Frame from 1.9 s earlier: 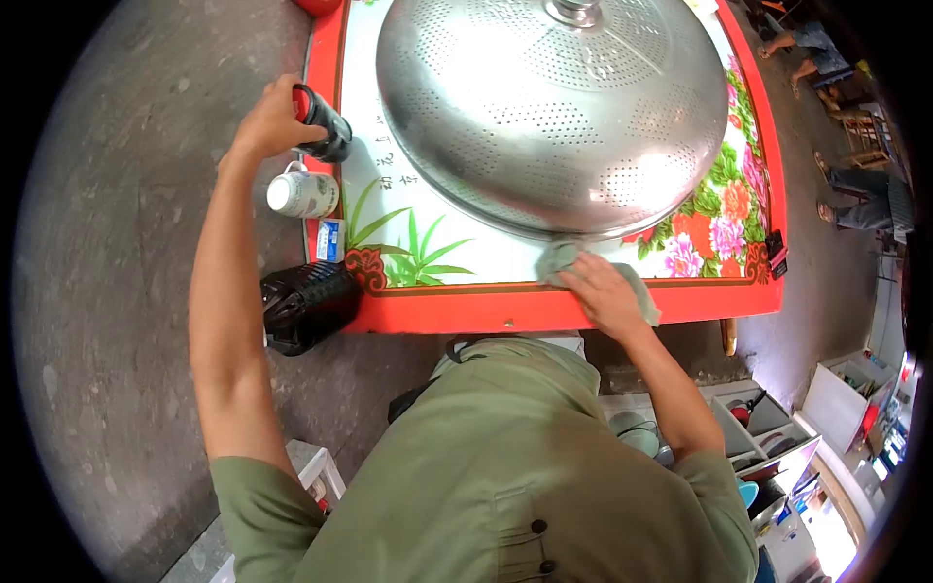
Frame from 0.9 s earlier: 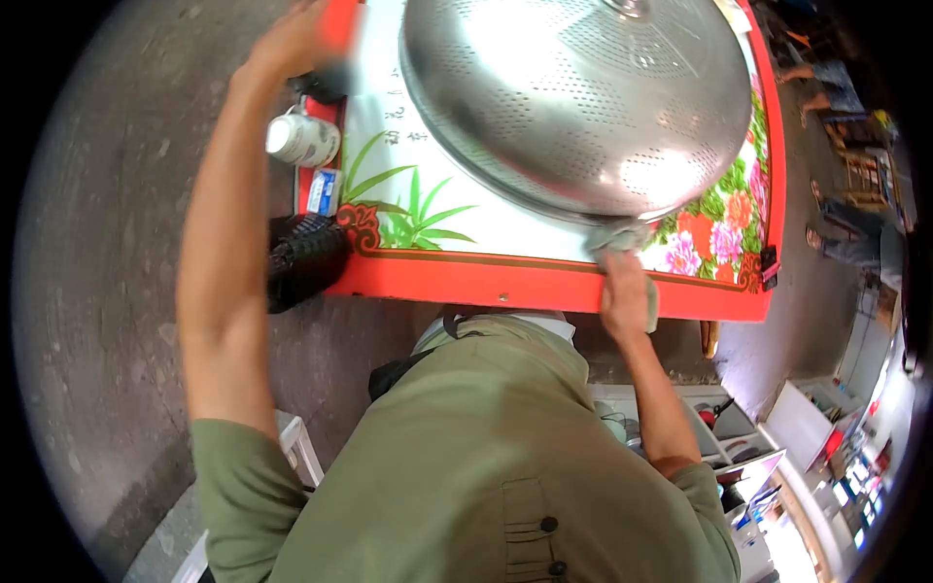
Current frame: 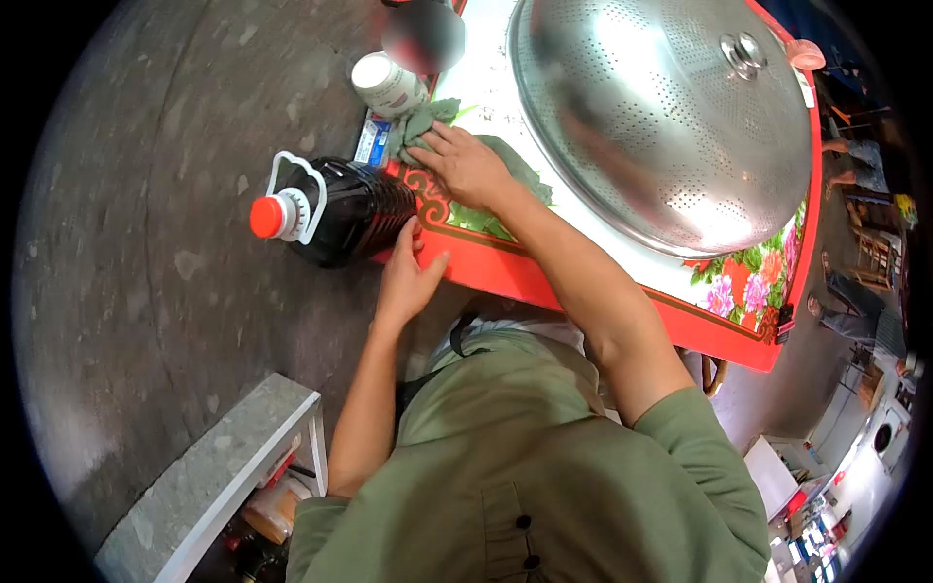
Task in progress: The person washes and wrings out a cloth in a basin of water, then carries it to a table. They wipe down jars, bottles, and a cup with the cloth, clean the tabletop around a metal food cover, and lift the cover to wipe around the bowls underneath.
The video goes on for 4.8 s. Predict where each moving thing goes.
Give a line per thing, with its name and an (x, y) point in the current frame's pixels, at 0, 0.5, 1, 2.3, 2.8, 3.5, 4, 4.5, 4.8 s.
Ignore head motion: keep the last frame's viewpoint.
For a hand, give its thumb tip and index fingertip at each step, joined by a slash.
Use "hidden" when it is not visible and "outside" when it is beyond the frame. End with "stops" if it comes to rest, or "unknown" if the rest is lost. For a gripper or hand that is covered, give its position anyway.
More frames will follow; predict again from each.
green cloth: (474, 163) (505, 146) (403, 263) (505, 386) (504, 376) (524, 199) (706, 308) (764, 313) (787, 314)
small black box with pink lighter: (784, 324) (784, 324) (784, 324) (784, 324) (784, 324) (784, 324) (784, 324) (783, 321) (792, 349)
left hand: (448, 255)/(413, 215) (446, 236)/(424, 203) (440, 313)/(444, 310) (451, 382)/(448, 374) (454, 367)/(455, 369) (533, 206)/(500, 161) (693, 335)/(710, 300) (758, 334)/(772, 305) (782, 323)/(781, 305)
right hand: (438, 172)/(414, 144) (519, 169)/(506, 129) (433, 295)/(411, 281) (544, 372)/(564, 362) (538, 317)/(539, 326) (660, 338)/(661, 323) (763, 352)/(783, 345) (778, 326)/(796, 315) (786, 347)/(810, 336)

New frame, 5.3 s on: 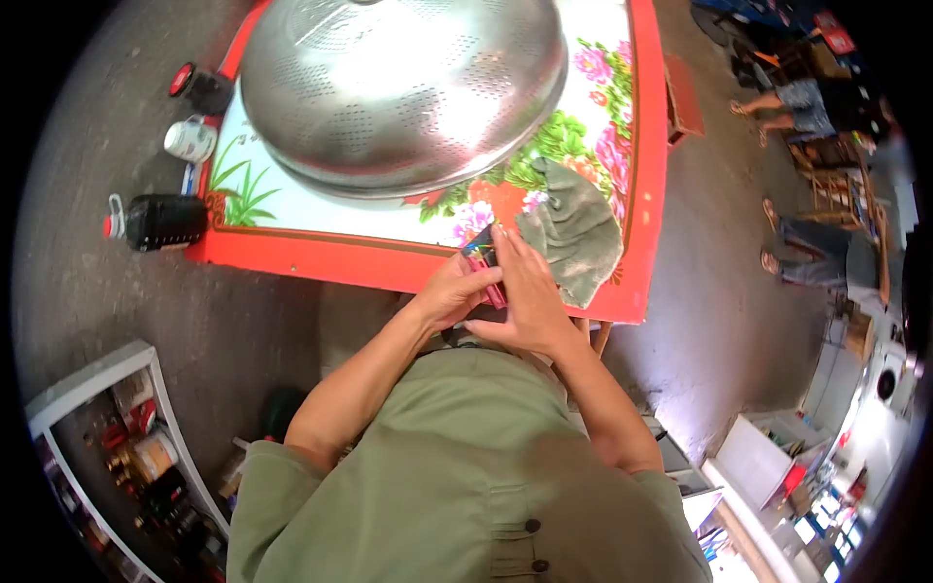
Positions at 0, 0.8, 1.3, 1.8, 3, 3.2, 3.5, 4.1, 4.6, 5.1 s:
green cloth: (574, 230) (605, 80) (565, 167) (373, 236) (460, 219) (449, 201) (419, 109) (415, 207) (589, 98) (615, 75)
perforated metal food cover: (402, 80) (402, 80) (402, 80) (402, 80) (403, 68) (401, 59) (369, 23) outside outside (358, 14)
small black box with pink lighter: (485, 265) (346, 311) (246, 242) (226, 215) (228, 232) stops
left hand: (498, 265)/(506, 250) (333, 293)/(338, 286) (242, 224)/(226, 218) (232, 209)/(215, 198) outside outside (278, 144)/(290, 58) (215, 21)/outside (199, 5)/outside outside
right hand: (479, 317)/(501, 230) (598, 72)/(617, 48) (555, 166)/(586, 143) (369, 269)/(371, 226) (513, 207)/(493, 191) (506, 178)/(482, 162) (498, 56)/(464, 50) (406, 236)/(424, 230) (569, 107)/(588, 92) (524, 19)/(536, 5)

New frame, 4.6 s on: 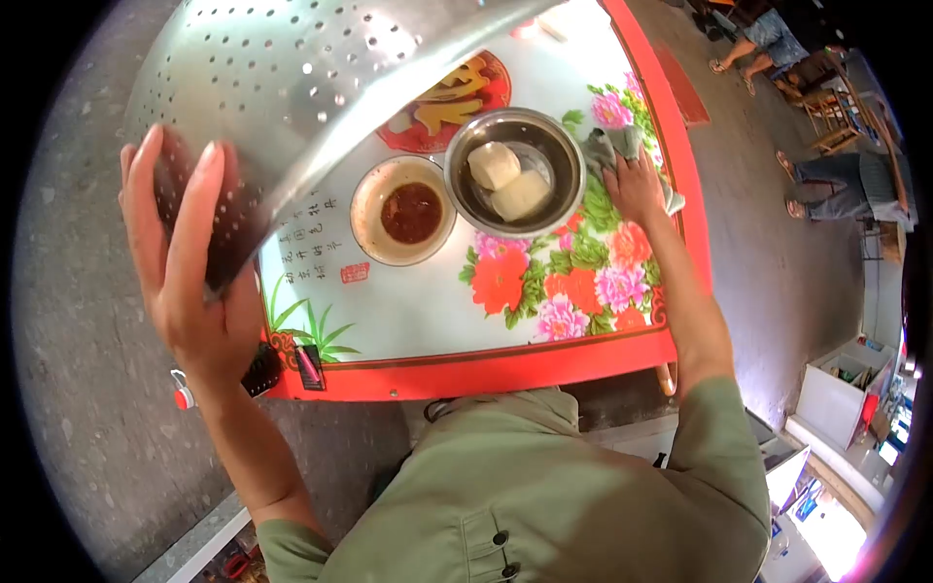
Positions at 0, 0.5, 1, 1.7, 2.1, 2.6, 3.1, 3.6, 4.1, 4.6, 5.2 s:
green cloth: (624, 157) (637, 121) (647, 90) (678, 189) (452, 326) (280, 224) (328, 332) (477, 345) (633, 303) (701, 254) (680, 298)
perforated metal food cover: (299, 87) (378, 138) (375, 125) (379, 116) (374, 121) (326, 135) (372, 163) (408, 187) (444, 172) (453, 167) (451, 178)
left hand: (220, 237)/(220, 151) (227, 231)/(217, 169) (259, 239)/(258, 185) (256, 248)/(277, 161) (289, 241)/(290, 183) (312, 296)/(271, 232) (361, 304)/(348, 267) (424, 325)/(449, 299) (520, 338)/(545, 307) (520, 341)/(541, 312) (392, 379)/(371, 348)
right hand: (607, 171)/(617, 146) (532, 81)/(535, 60) (633, 105)/(648, 89) (664, 194)/(679, 177) (450, 359)/(438, 328) (296, 234)/(291, 207) (335, 366)/(312, 348) (411, 360)/(398, 325) (622, 325)/(636, 294) (702, 255)/(714, 246) (665, 304)/(688, 287)

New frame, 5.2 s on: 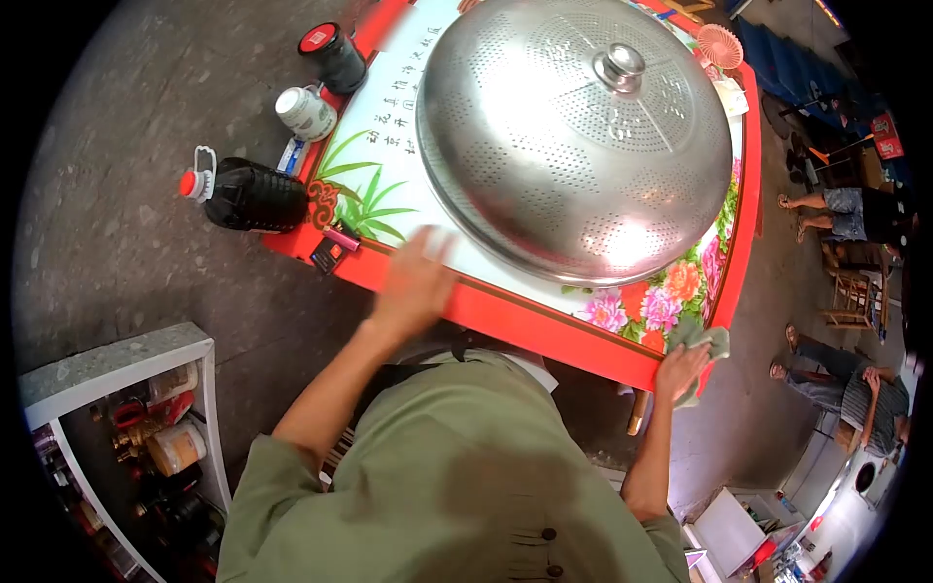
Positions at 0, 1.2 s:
green cloth: (695, 347) (425, 255)
small black box with pink lighter: (334, 248) (336, 203)
left hand: (450, 277)/(452, 233) (341, 216)/(326, 192)
right hand: (682, 346)/(704, 341) (413, 283)/(418, 247)

